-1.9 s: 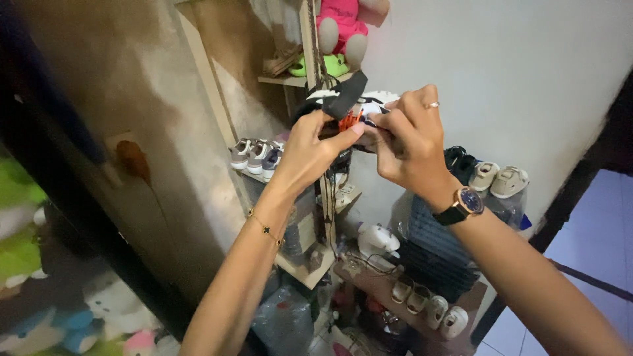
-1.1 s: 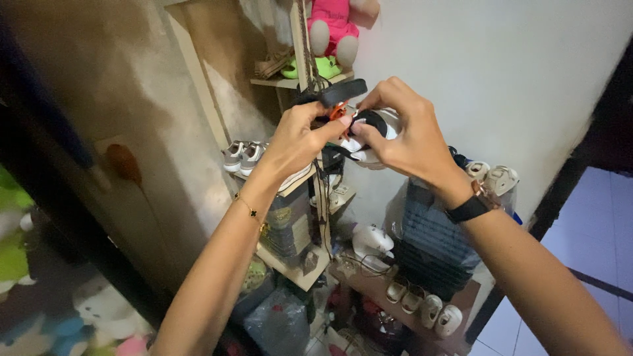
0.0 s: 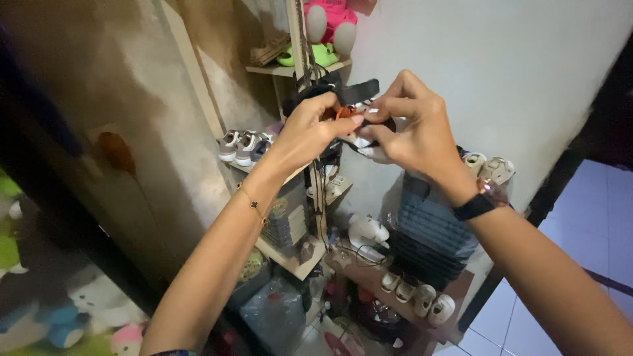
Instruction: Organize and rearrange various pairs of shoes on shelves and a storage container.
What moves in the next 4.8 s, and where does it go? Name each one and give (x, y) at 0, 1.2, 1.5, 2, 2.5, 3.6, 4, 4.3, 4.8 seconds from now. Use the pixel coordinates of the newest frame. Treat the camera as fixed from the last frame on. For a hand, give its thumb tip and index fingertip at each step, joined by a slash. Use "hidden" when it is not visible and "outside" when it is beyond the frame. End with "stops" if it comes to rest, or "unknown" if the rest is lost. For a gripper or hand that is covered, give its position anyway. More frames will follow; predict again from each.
black, white and green sneaker with orange laces: (356, 127) (327, 168) (327, 182) (337, 200) (346, 222) (373, 260) (369, 265) (369, 270) (380, 271)
left hand: (357, 120)/(354, 122) (335, 172)/(325, 166) (338, 184)/(326, 181) (334, 200)/(331, 199) (332, 225)/(336, 225) (354, 273)/(354, 264) (349, 275)/(348, 272) (350, 279)/(343, 279) (356, 284)/(348, 278)
right hand: (365, 131)/(369, 118) (340, 167)/(342, 150) (344, 179)/(348, 163) (338, 197)/(352, 180) (349, 224)/(360, 198) (382, 248)/(394, 228) (375, 258)/(388, 237) (377, 264)/(390, 246) (392, 262)/(404, 248)

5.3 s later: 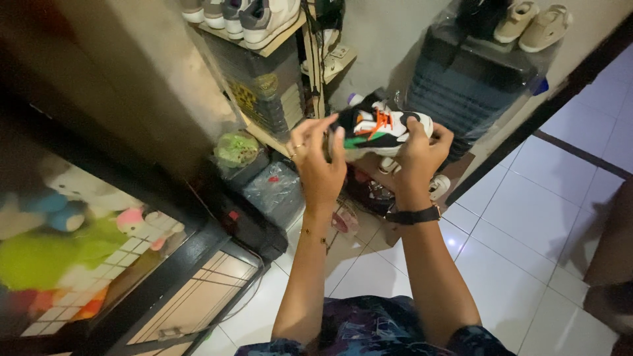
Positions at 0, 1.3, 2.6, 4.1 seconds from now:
black, white and green sneaker with orange laces: (381, 129) (278, 128) (304, 139) (319, 131)
left hand: (343, 132)/(335, 118) (268, 132)/(279, 124) (303, 134)/(295, 126) (318, 142)/(301, 136)
right hand: (413, 118)/(424, 118) (303, 157)/(304, 151) (360, 128)/(354, 119) (328, 149)/(329, 129)

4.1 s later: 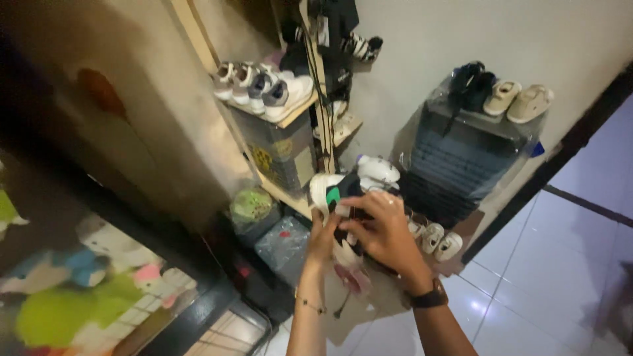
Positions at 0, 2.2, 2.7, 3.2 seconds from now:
black, white and green sneaker with orange laces: (336, 203) hidden hidden (243, 168)

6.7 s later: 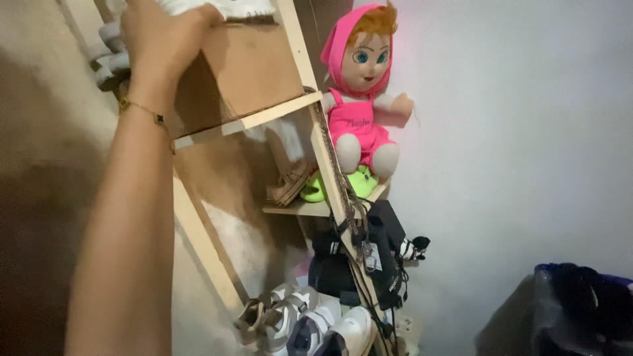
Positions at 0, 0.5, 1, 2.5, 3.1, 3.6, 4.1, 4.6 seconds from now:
black, white and green sneaker with orange laces: (188, 6) outside hidden hidden hidden hidden hidden hidden
small white lace-up sneaker: hidden hidden hidden (397, 332) (396, 332) (414, 335) (430, 338) (424, 324)
left hand: (213, 10)/outside (258, 63)/(166, 72) (277, 144)/(248, 140) outside outside outside outside outside

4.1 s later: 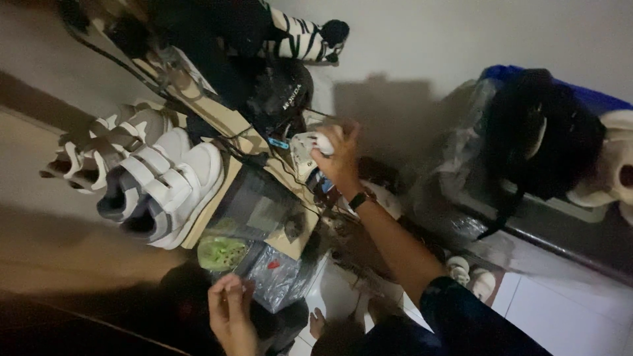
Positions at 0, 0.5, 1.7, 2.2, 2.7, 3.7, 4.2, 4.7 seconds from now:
small white lace-up sneaker: (315, 144) (308, 129) (320, 163) (313, 138) (305, 120) (334, 171) (324, 208) (307, 200)
black Honda pouch: (282, 92) (282, 92) (273, 107) (264, 100) (268, 99) (285, 105) (283, 125) (284, 114)
left hand: (230, 284)/(230, 280) (263, 268)/(265, 259) (282, 137)/(289, 148) (266, 144)/(278, 149) (268, 133)/(276, 129) (273, 134)/(277, 139) (303, 152)/(303, 157) (304, 125)/(306, 138)
right hand: (314, 148)/(320, 128) (305, 139)/(312, 117) (312, 171)/(321, 152) (320, 135)/(332, 128) (313, 111)/(320, 105) (351, 166)/(355, 156) (334, 185)/(336, 182) (307, 170)/(307, 173)

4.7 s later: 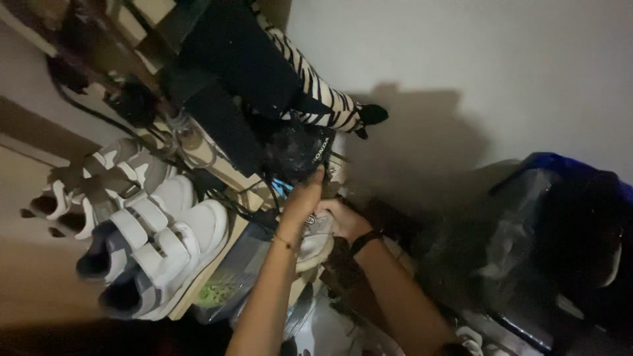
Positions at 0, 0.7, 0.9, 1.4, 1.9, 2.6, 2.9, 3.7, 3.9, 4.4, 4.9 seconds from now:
small white lace-up sneaker: (315, 240) (332, 222) (327, 210) (361, 272) outside outside outside outside outside outside outside
small white lace-up sneaker: hidden hidden hidden (344, 213) (353, 260) outside outside outside outside outside outside
black Honda pouch: (301, 150) (306, 136) (309, 127) (305, 132) (304, 147) stops
left hand: (321, 166)/(321, 176) (308, 152)/(310, 185) (309, 150)/(306, 165) (319, 147)/(328, 174) (276, 263)/(283, 244) outside outside outside outside outside outside
right hand: (318, 207)/(317, 210) (309, 197)/(324, 196) (323, 201)/(338, 196) (356, 246)/(363, 225) (402, 307)/(398, 300) outside outside outside outside outside outside

